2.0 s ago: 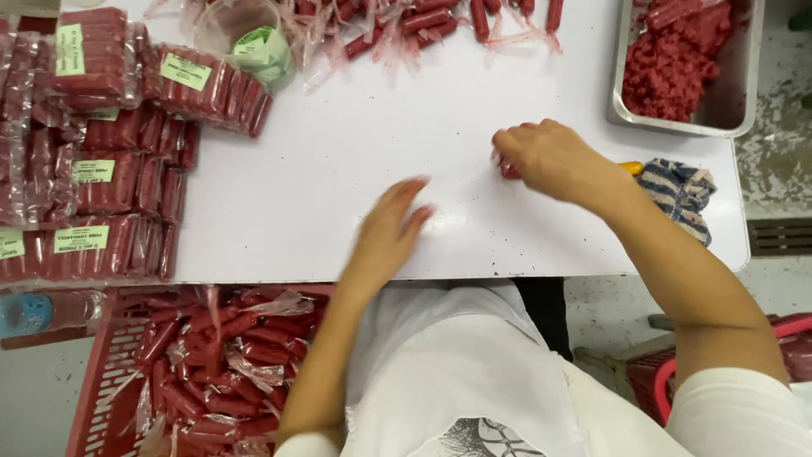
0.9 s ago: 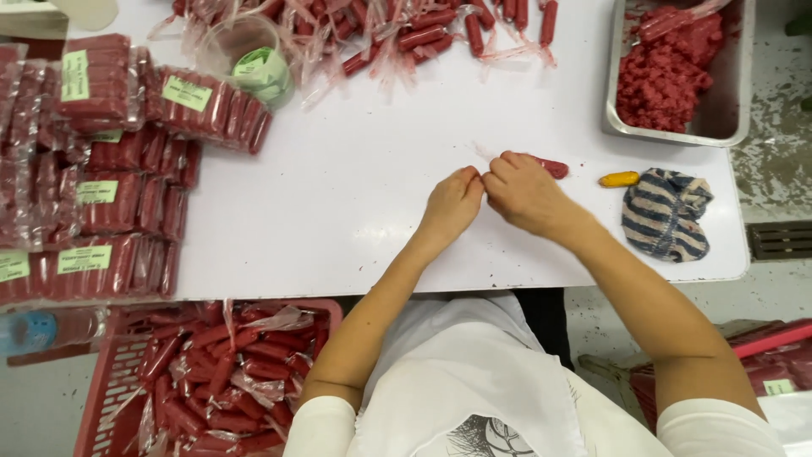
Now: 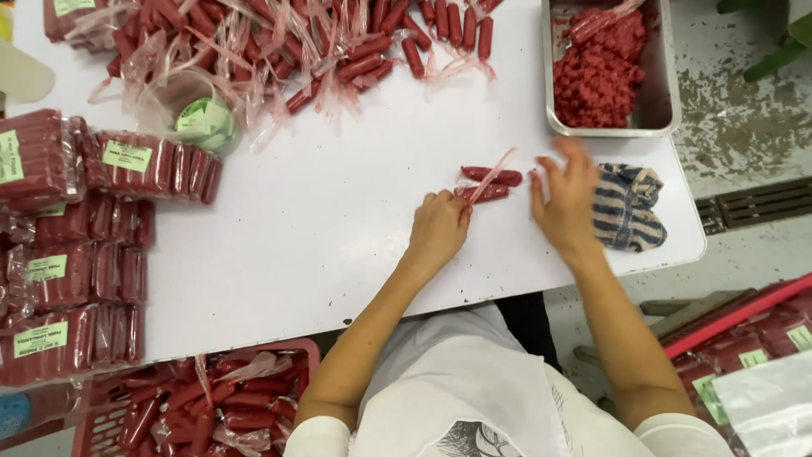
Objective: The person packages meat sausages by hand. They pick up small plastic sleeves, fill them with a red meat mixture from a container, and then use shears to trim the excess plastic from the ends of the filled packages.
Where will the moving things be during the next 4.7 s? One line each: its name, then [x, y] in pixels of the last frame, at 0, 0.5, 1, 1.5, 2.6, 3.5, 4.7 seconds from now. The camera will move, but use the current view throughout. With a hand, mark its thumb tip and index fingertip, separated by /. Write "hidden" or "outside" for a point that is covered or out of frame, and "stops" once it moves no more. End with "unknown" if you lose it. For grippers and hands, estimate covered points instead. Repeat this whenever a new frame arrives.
red sausage in plastic sleeve: [460, 249] [443, 265] [455, 253] [438, 261] [468, 244] hidden hidden
red sausage in plastic sleeve: [482, 193] [482, 193] [482, 193] [482, 193] [482, 193] [419, 248] [448, 209]
left hand: [466, 211]/[467, 213] [422, 245]/[418, 239] [453, 244]/[451, 233] [434, 238]/[431, 238] [467, 239]/[472, 236] [415, 261]/[398, 217] [426, 230]/[423, 227]
right hand: [531, 174]/[536, 162] [441, 256]/[430, 254] [470, 238]/[466, 241] [442, 234]/[437, 215] [480, 223]/[478, 226] [435, 236]/[426, 232] [441, 241]/[444, 238]

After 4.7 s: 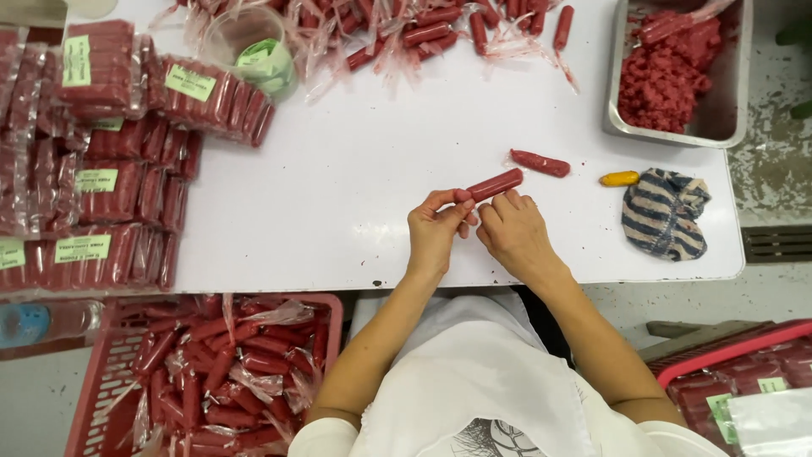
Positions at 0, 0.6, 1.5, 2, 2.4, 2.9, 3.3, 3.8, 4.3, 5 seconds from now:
red sausage in plastic sleeve: [494, 185] [479, 231] [487, 228] hidden hidden hidden hidden hidden hidden hidden
red sausage in plastic sleeve: [540, 163] [540, 163] [540, 163] [540, 163] [539, 163] [546, 211] [468, 238] [489, 220] [497, 240] [484, 214]
left hand: [471, 202]/[469, 198] [483, 213]/[482, 209] [501, 225]/[500, 217] [506, 222]/[506, 221] [286, 285]/[267, 289] [526, 216]/[530, 229] [478, 213]/[493, 215] [496, 204]/[498, 219] [524, 207]/[519, 221] [477, 224]/[483, 226]
right hand: [481, 216]/[485, 214] [496, 212]/[488, 206] [502, 211]/[498, 211] [526, 176]/[527, 176] [511, 171]/[515, 167] [556, 172]/[540, 171] [527, 189]/[526, 150] [495, 213]/[511, 207] [595, 152]/[604, 158] [518, 213]/[511, 205]

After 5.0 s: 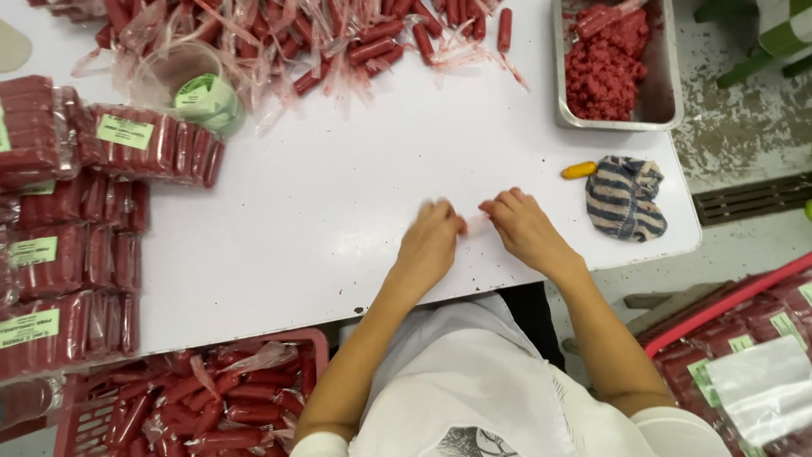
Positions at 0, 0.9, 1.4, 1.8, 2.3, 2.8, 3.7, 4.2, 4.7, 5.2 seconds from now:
red sausage in plastic sleeve: [457, 222] [477, 244] [450, 244] [476, 233] hidden hidden hidden hidden hidden hidden
red sausage in plastic sleeve: hidden hidden hidden hidden hidden hidden outside [485, 149] [483, 148] [512, 219]
red sausage in plastic sleeve: hidden hidden hidden hidden hidden hidden outside [449, 152] stops
left hand: [452, 234]/[458, 235] [470, 232]/[464, 231] [448, 236]/[449, 237] [487, 229]/[485, 221] [338, 300]/[341, 299] [400, 242]/[396, 222] [401, 237]/[400, 220] [433, 210]/[433, 201] [497, 137]/[488, 111] [536, 181]/[541, 200]
right hand: [490, 216]/[482, 210] [473, 232]/[469, 224] [456, 236]/[449, 230] [490, 215]/[488, 217] [465, 178]/[458, 190] [519, 12]/[509, 5] outside [510, 104]/[497, 89] [510, 120]/[505, 116] [505, 140]/[509, 143]

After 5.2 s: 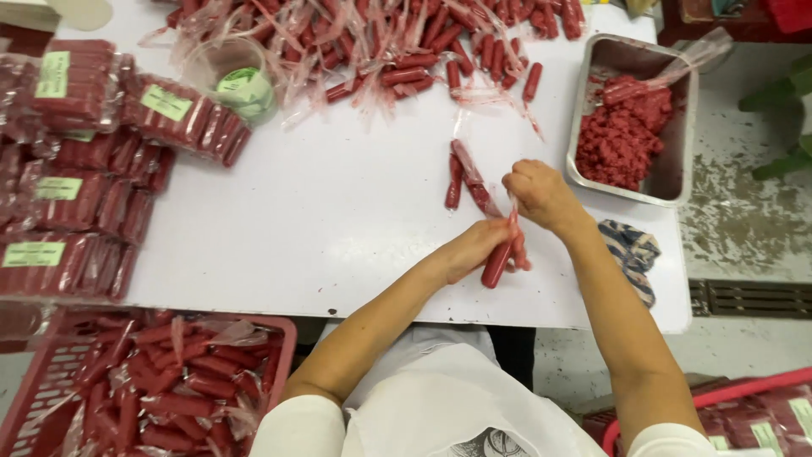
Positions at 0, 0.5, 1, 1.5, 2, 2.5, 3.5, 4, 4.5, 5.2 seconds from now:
red sausage in plastic sleeve: [497, 260] [429, 219] [455, 264] [442, 268] [452, 265] hidden hidden hidden hidden hidden
red sausage in plastic sleeve: [466, 163] [466, 163] [466, 163] [466, 163] [466, 163] [466, 163] [489, 288] [448, 280] [438, 274] [424, 278]
left hand: [521, 229]/[523, 248] [424, 231]/[423, 224] [466, 251]/[467, 244] [445, 245]/[442, 245] [450, 263]/[448, 263] [449, 267]/[454, 269] [499, 247]/[502, 268] [414, 278]/[419, 264] [441, 253]/[441, 246] [423, 254]/[419, 256]
right hand: [509, 186]/[512, 189] [430, 246]/[437, 245] [483, 247]/[468, 248] [454, 252]/[448, 246] [462, 244]/[458, 245] [485, 216]/[480, 223] [487, 203]/[493, 211] [431, 261]/[421, 256] [463, 261]/[444, 263] [438, 254]/[430, 249]

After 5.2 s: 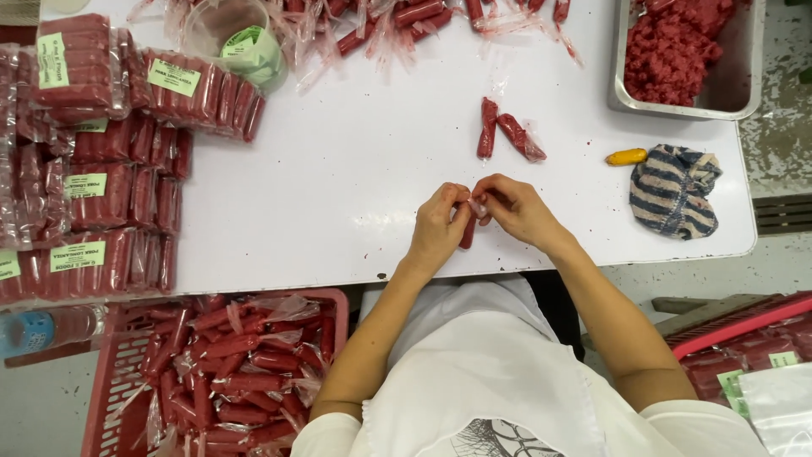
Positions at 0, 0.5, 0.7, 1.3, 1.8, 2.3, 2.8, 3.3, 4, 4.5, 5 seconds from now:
red sausage in plastic sleeve: [467, 227] [505, 220] hidden hidden hidden hidden hidden hidden hidden hidden hidden
red sausage in plastic sleeve: [520, 137] [520, 137] [520, 137] [511, 136] [535, 232] [437, 188] [474, 206] [489, 224] hidden hidden hidden
left hand: [467, 201]/[464, 204] [520, 220]/[515, 215] [513, 206]/[513, 207] [360, 248]/[347, 242] [555, 185]/[566, 208] [444, 217]/[451, 217] [473, 208]/[479, 203] [499, 204]/[494, 199] [490, 211]/[499, 192] [498, 216]/[497, 220] [400, 259]/[395, 250]
right hand: [482, 199]/[474, 195] [519, 186]/[515, 192] [526, 186]/[521, 192] [536, 154]/[523, 150] [565, 142]/[568, 152] [480, 185]/[486, 188] [499, 201]/[498, 217] [508, 197]/[505, 181] [499, 195]/[496, 192] [520, 167]/[525, 166] [503, 99]/[500, 97]

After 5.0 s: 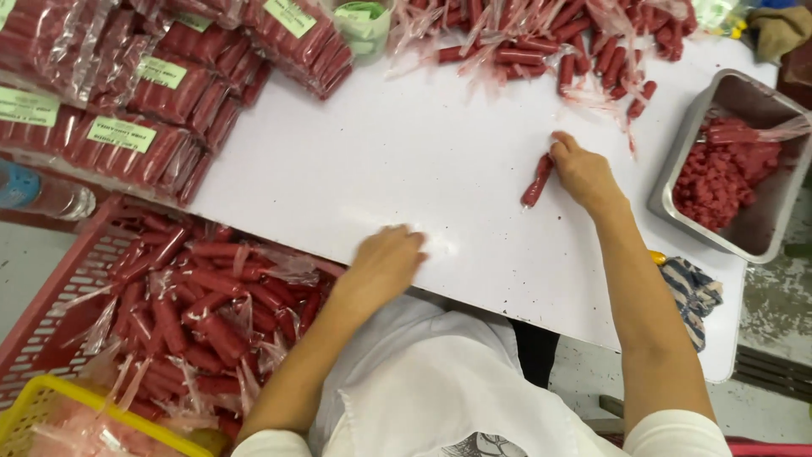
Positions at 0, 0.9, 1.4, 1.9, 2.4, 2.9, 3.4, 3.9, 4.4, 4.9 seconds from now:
red sausage in plastic sleeve: [538, 179] [480, 209] [516, 236] [510, 255] [497, 255] [527, 260] hidden hidden hidden hidden
bunch of sleeved red sausages: hidden hidden hidden hidden hidden hidden [676, 73] [677, 49] [678, 33] [720, 29]
left hand: [421, 258]/[418, 248] [510, 237]/[507, 234] [522, 233]/[524, 225] [531, 243]/[527, 236] [505, 233]/[504, 230] [540, 258]/[540, 260] [530, 241]/[529, 247] [339, 274]/[329, 271] [455, 243]/[473, 231] [465, 220]/[479, 212]
right hand: [561, 155]/[559, 153] [541, 196]/[549, 212] [529, 240]/[529, 247] [546, 248]/[531, 234] [520, 239]/[510, 232] [538, 243]/[534, 239] [549, 220]/[543, 223] [548, 179]/[544, 184] [684, 48]/[686, 45] [698, 41]/outside

